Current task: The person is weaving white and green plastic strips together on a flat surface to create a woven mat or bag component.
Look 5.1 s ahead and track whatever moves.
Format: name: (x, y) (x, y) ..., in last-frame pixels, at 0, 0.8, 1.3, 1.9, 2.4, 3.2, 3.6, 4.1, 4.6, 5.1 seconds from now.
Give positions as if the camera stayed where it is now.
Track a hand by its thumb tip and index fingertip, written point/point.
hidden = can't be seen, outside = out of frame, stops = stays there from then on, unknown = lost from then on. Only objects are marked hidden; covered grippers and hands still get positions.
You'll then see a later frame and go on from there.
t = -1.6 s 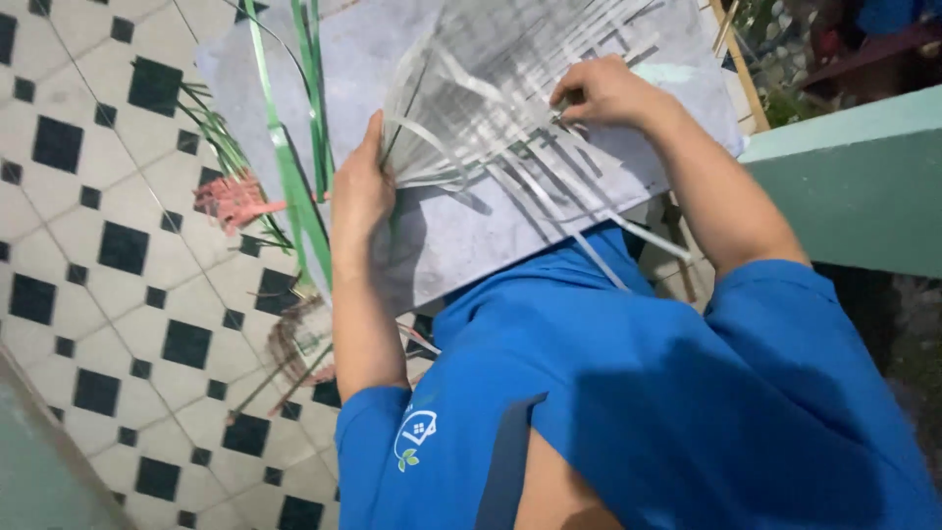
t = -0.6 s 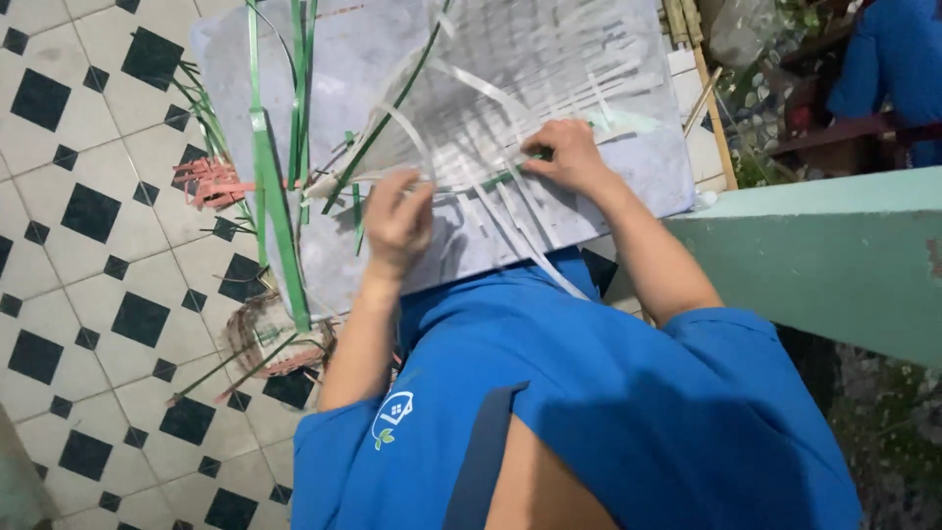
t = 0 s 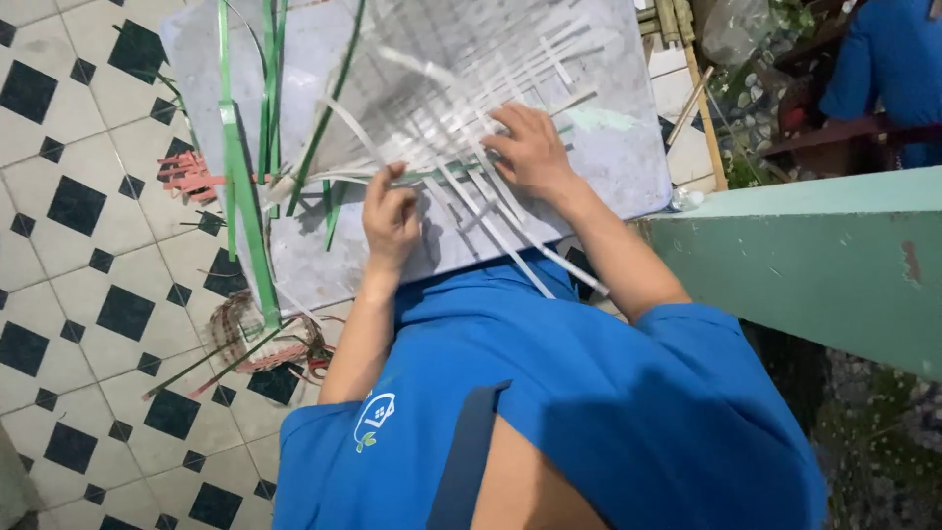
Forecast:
white woven strip panel with green edges: (434, 91) (425, 117) (427, 113) (443, 108) (454, 101) (447, 114) (440, 123) (425, 115) (414, 106) (414, 98)
left hand: (407, 192)/(411, 198) (389, 176)/(379, 171) (408, 203)/(387, 194) (363, 147)/(358, 150) (440, 204)/(434, 167) (444, 188)/(446, 155) (445, 185)/(442, 156) (450, 187)/(441, 135) (454, 200)/(440, 147) (447, 186)/(439, 146)
right hand: (495, 163)/(488, 143) (468, 234)/(452, 204) (470, 211)/(457, 164) (469, 215)/(455, 163) (467, 220)/(458, 170) (506, 221)/(508, 207) (497, 222)/(496, 214) (507, 176)/(505, 176) (501, 149)/(496, 154) (495, 149)/(499, 152)

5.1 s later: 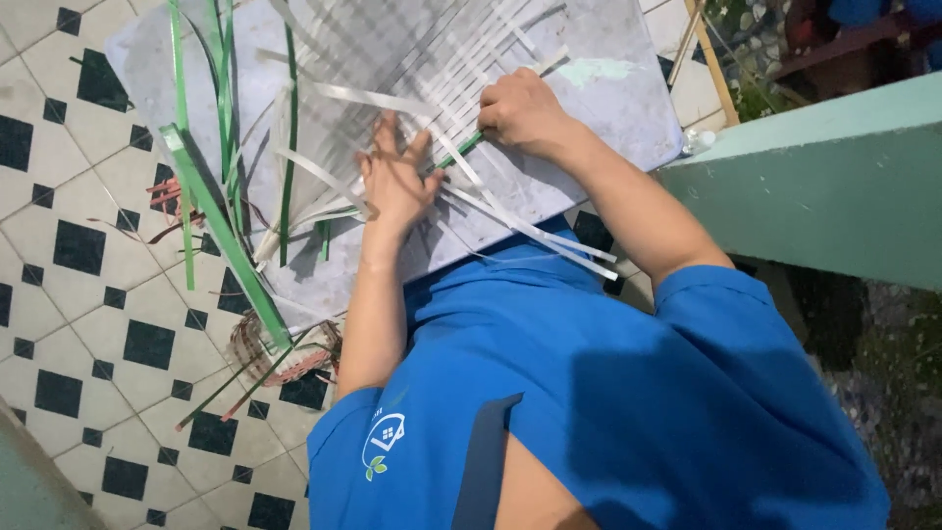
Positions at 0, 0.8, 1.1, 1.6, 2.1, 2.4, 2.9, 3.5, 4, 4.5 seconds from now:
white woven strip panel with green edges: (390, 85) (392, 89) (396, 101) (390, 107) (393, 115) (415, 107) (418, 107) (420, 106) (443, 111) (445, 119)
left hand: (441, 175)/(425, 133) (440, 172)/(422, 135) (321, 228)/(312, 230) (317, 209)/(263, 156) (291, 217)/(258, 172) (321, 215)/(290, 172) (305, 147)/(292, 66) (297, 77)/(310, 82) (331, 85)/(332, 92) (373, 285)/(377, 273)
right hand: (486, 125)/(490, 129) (444, 190)/(439, 163) (442, 198)/(435, 168) (442, 190)/(437, 169) (478, 187)/(463, 170) (504, 186)/(487, 168) (501, 181)/(485, 162) (508, 184)/(502, 176) (505, 215)/(494, 180) (636, 68)/(639, 49)

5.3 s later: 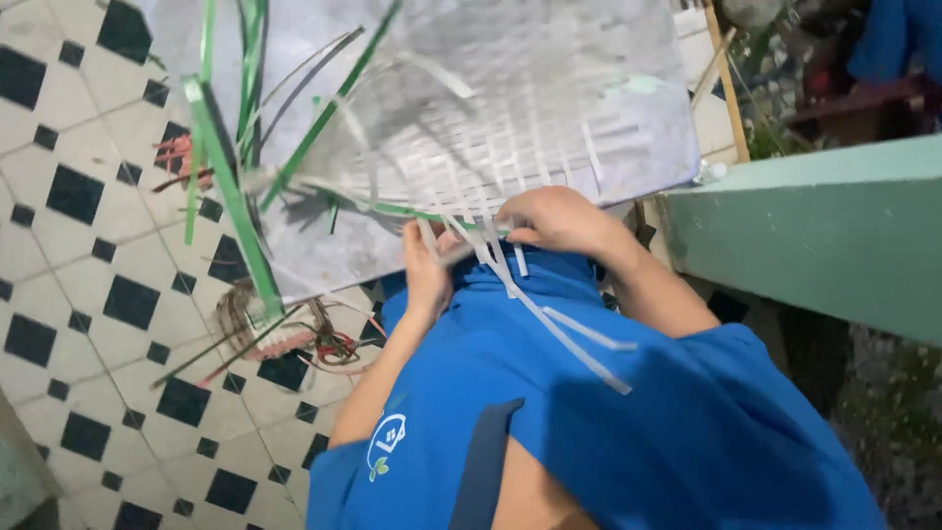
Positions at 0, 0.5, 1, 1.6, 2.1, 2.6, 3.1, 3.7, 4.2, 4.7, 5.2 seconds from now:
white woven strip panel with green edges: (449, 125) (458, 121) (456, 116) (460, 113) (455, 110) (457, 111) (467, 109) (459, 110) stops
left hand: (452, 228)/(434, 221) (420, 215)/(418, 222) (417, 202)/(406, 197) (413, 204)/(401, 197) (434, 205)/(407, 194) (411, 229)/(404, 224) (491, 201)/(491, 159) (488, 196)/(487, 158) (492, 197)/(490, 163) (485, 199)/(489, 160) (508, 197)/(497, 122)
right hand: (507, 239)/(499, 221) (512, 223)/(496, 186) (525, 222)/(495, 196) (541, 210)/(506, 184) (540, 202)/(508, 188) (542, 195)/(512, 188) (562, 190)/(548, 174) (549, 166)/(554, 157) (558, 169)/(563, 162) (555, 166)/(559, 161) (555, 176)/(557, 169)

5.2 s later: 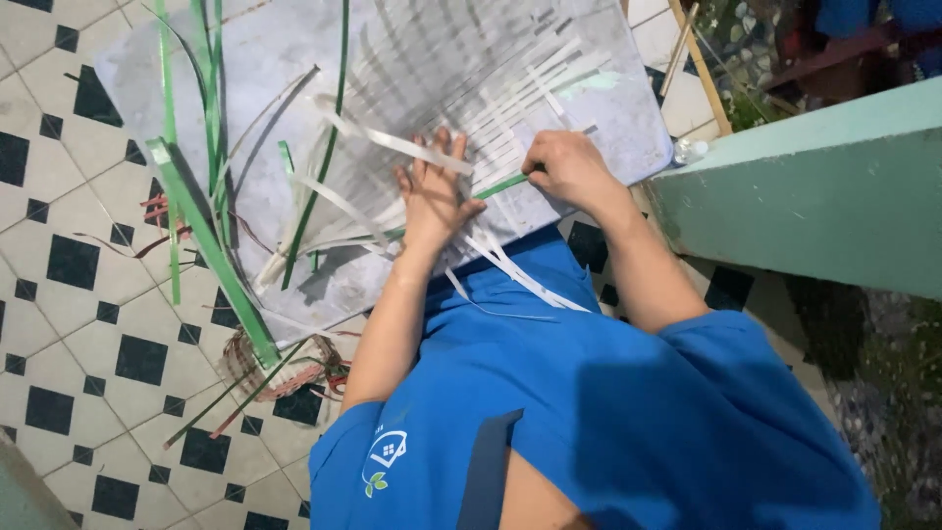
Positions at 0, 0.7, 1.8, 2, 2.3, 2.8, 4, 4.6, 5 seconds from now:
left hand: (484, 208)/(462, 137) (491, 207)/(470, 152) (486, 205)/(468, 151) (485, 204)/(471, 152) (486, 204)/(472, 151) (485, 202)/(469, 151) stops
right hand: (529, 180)/(530, 173) (536, 187)/(534, 183) (535, 179)/(526, 171) (512, 176)/(504, 162) (512, 150)/(513, 138) (488, 160)/(487, 152) (523, 187)/(518, 177) (524, 183)/(523, 174) (519, 173)/(523, 168)

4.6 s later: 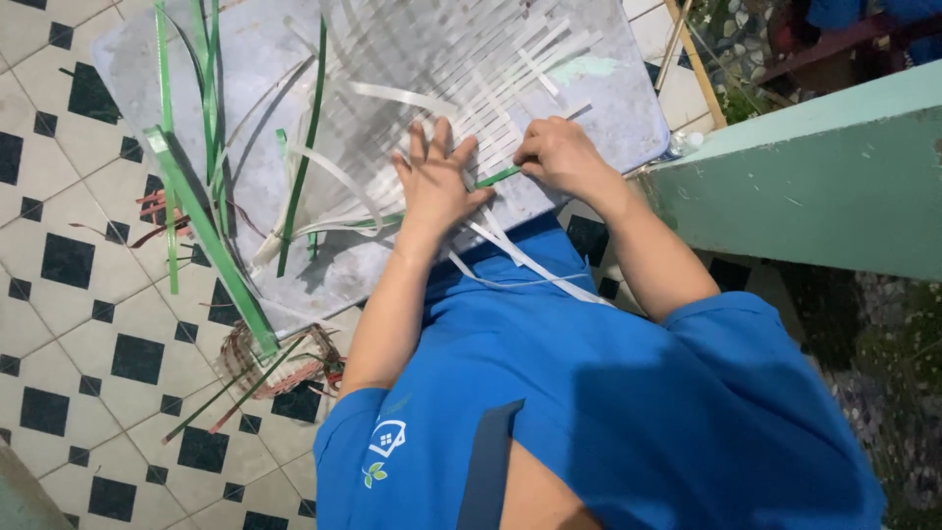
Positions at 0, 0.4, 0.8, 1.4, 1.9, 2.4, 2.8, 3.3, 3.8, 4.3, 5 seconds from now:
left hand: (492, 196)/(474, 145) (486, 186)/(470, 145) (471, 193)/(463, 148) (470, 191)/(463, 149) (474, 192)/(464, 149) (476, 193)/(465, 146) (481, 193)/(465, 149) (480, 184)/(466, 146) (491, 189)/(469, 148) (517, 164)/(505, 121) (514, 166)/(502, 122)
right hand: (523, 170)/(522, 161) (518, 160)/(522, 156) (516, 161)/(524, 156) (514, 158)/(520, 155) (544, 153)/(548, 136) (537, 164)/(539, 157) (528, 167)/(538, 167) (521, 146)/(534, 149) (526, 147)/(535, 142) (550, 132)/(548, 129) (538, 144)/(541, 140)

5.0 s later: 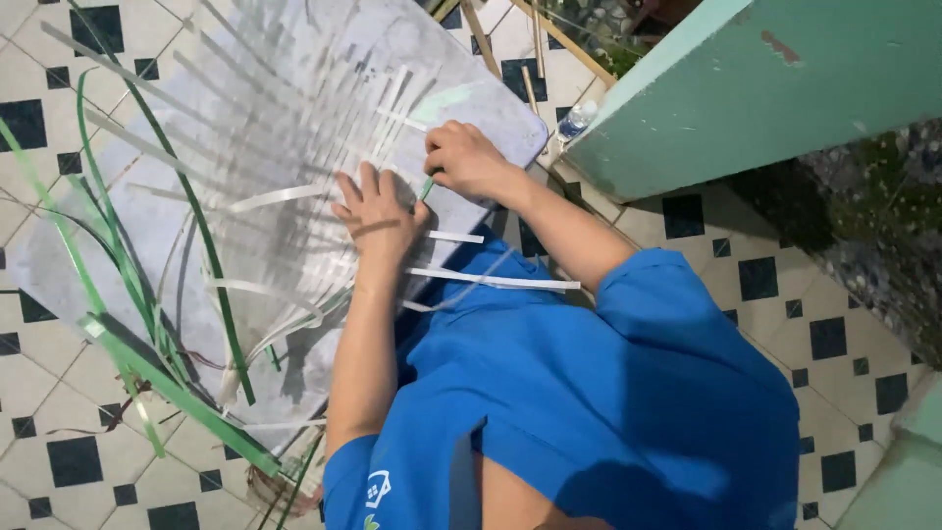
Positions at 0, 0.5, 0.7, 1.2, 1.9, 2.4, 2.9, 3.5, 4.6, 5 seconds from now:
white woven strip panel with green edges: (302, 191) (344, 189) (342, 175) (322, 174) (329, 175) (329, 180) (326, 176) (323, 182) (320, 188) (317, 199)
bundle of wide green plastic strips: (180, 395) (180, 395) (180, 395) (180, 395) (153, 363) (228, 352) (223, 346) (215, 350) (184, 343) (192, 317)
thin loose white plastic strip: (280, 427) (280, 427) (280, 427) (280, 427) (280, 427) (261, 442) (285, 429) (275, 448) (95, 372) (119, 272)
left hand: (419, 207)/(389, 175) (423, 205)/(393, 179) (440, 203)/(409, 168) (443, 199)/(417, 155) (233, 395)/(198, 407) (233, 373)/(226, 369) (205, 379)/(195, 381) (257, 381)/(209, 364) (219, 380)/(191, 351) (216, 360)/(217, 348)
right hand: (432, 178)/(433, 174) (408, 219)/(406, 209) (428, 206)/(419, 203) (434, 195)/(425, 190) (422, 213)/(413, 205) (423, 214)/(411, 207) (419, 211)/(408, 206) stops

